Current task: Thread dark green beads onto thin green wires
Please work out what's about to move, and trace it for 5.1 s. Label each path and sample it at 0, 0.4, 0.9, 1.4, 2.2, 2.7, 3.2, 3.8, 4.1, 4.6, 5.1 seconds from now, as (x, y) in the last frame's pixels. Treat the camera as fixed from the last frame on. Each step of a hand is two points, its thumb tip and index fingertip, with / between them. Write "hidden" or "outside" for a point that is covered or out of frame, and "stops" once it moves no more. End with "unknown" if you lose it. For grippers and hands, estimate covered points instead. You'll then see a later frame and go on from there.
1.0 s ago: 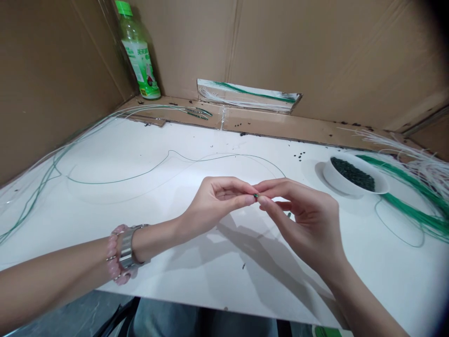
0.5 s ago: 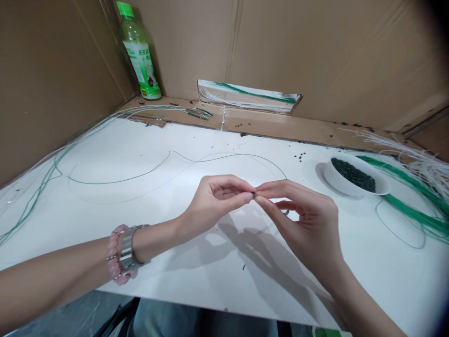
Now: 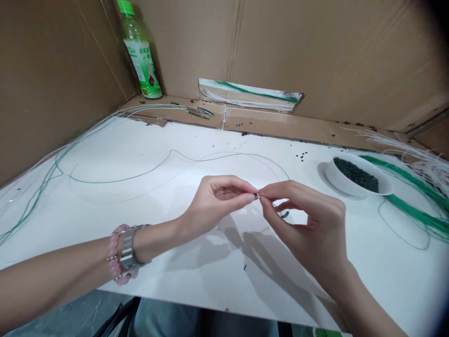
thin green and white wire strand with beads: (212, 158) (212, 158) (211, 158) (212, 157) (212, 160) (212, 159) (213, 159) (215, 169) (323, 168) (362, 179) (307, 174)
left hand: (256, 199)/(260, 196) (255, 199)/(259, 196) (255, 199)/(253, 197) (254, 195)/(254, 200) (254, 195)/(252, 196) (245, 193)/(243, 198) (249, 190)/(248, 196) (289, 163)/(275, 170) (290, 138)/(286, 138) (299, 155)/(298, 156) (317, 152)/(310, 154)
right hand: (267, 203)/(262, 207) (266, 205)/(262, 210) (264, 202)/(261, 210) (259, 202)/(256, 204) (254, 199)/(258, 199) (252, 198)/(254, 201) (257, 201)/(258, 207) (285, 182)/(291, 196) (447, 155)/(444, 163) outside outside

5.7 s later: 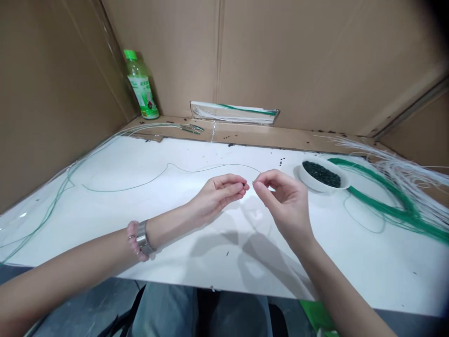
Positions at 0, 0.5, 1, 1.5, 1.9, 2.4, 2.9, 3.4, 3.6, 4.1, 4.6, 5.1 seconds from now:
thin green and white wire strand with beads: (207, 168) (198, 170) stops
dark green bead: (246, 183) (236, 192) (236, 192) (237, 192) (236, 193) (236, 191) (235, 191) (237, 192) (236, 190) (234, 189) (235, 191) (236, 193)
left hand: (247, 186)/(243, 183) (239, 193)/(238, 192) (239, 193)/(237, 192) (237, 193)/(235, 191) (237, 194)/(238, 190) (236, 193)/(235, 191) (237, 193)/(237, 191) (238, 195)/(240, 191) (236, 191)/(239, 189) (235, 188)/(237, 189) (237, 190)/(239, 191) (236, 193)/(240, 193)
right hand: (256, 184)/(257, 190) (244, 194)/(243, 198) (242, 198)/(242, 200) (242, 198)/(240, 201) (242, 198)/(241, 200) (242, 199)/(241, 200) (241, 198)/(239, 200) (242, 197)/(239, 198) (241, 194)/(239, 198) (245, 193)/(241, 199) stops

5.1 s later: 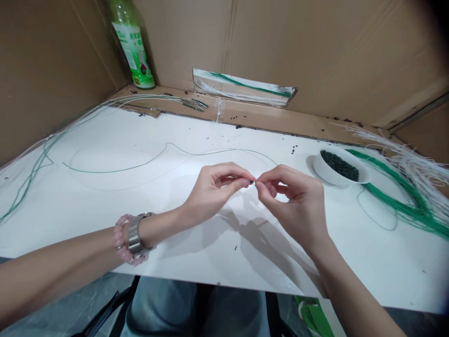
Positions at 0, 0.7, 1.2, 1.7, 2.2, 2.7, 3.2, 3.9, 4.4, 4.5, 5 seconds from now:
thin green and white wire strand with beads: (208, 153) (206, 152) (206, 152) (207, 152) (207, 151) (216, 146) (225, 144) (270, 130) hidden hidden hidden
left hand: (251, 182)/(257, 183) (251, 184)/(256, 183) (249, 184)/(256, 183) (249, 183)/(255, 183) (250, 182)/(250, 184) (250, 175)/(246, 179) (295, 139)/(289, 140) (311, 150)/(306, 149) outside/(364, 44) unknown
right hand: (260, 186)/(258, 190) (262, 187)/(260, 192) (262, 186)/(260, 191) (262, 186)/(259, 192) (252, 186)/(252, 188) (259, 185)/(252, 177) (306, 165)/(299, 172) (353, 156)/(304, 166) outside/(417, 62) unknown

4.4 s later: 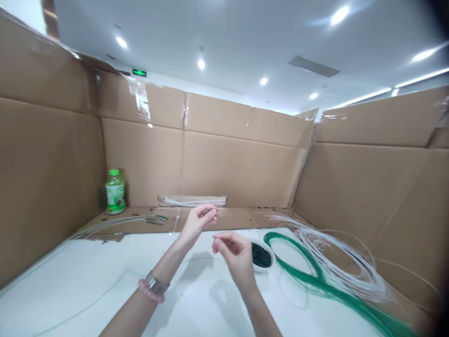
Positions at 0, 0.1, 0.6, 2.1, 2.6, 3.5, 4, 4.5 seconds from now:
thin green and white wire strand with beads: (140, 274) (170, 268) (97, 253) (126, 255) (127, 255) (162, 253) stops
dark green bead: hidden hidden (180, 211) (192, 211) stops
left hand: (220, 212)/(218, 214) (206, 208)/(206, 211) (178, 207)/(182, 211) (191, 210)/(192, 215) (190, 207)/(191, 212) stops
right hand: (215, 240)/(213, 241) (209, 228)/(206, 230) (192, 215)/(186, 219) (201, 218)/(194, 220) (199, 218)/(192, 218) (198, 214)/(193, 218) stops

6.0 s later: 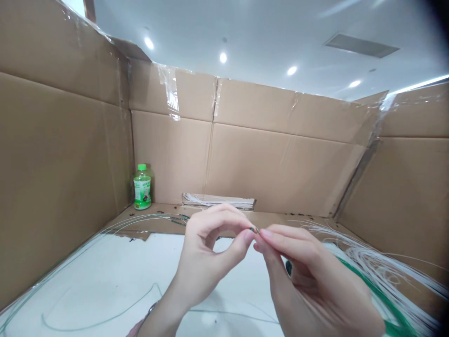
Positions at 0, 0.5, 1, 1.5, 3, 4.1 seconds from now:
left hand: (255, 232)/(260, 240) (252, 230)/(257, 234) (251, 230)/(257, 235) (253, 233)/(261, 237) (250, 236)/(261, 238) (249, 221)/(251, 229)
right hand: (265, 235)/(263, 244) (269, 238)/(264, 246) (265, 241)/(260, 248) (265, 241)/(261, 248) (266, 241)/(260, 248) (252, 227)/(248, 228)

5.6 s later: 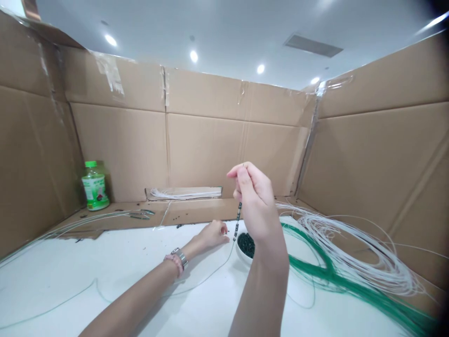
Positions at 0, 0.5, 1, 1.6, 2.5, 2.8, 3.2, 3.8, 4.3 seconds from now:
thin green and white wire strand with beads: (189, 289) (199, 299) outside (134, 294) (139, 285) stops
right hand: (241, 165)/(231, 181) (261, 161)/(246, 171) (186, 192)/(184, 211) (156, 303)/(152, 313) (150, 318)/(143, 327) (149, 322)/(143, 328) stops

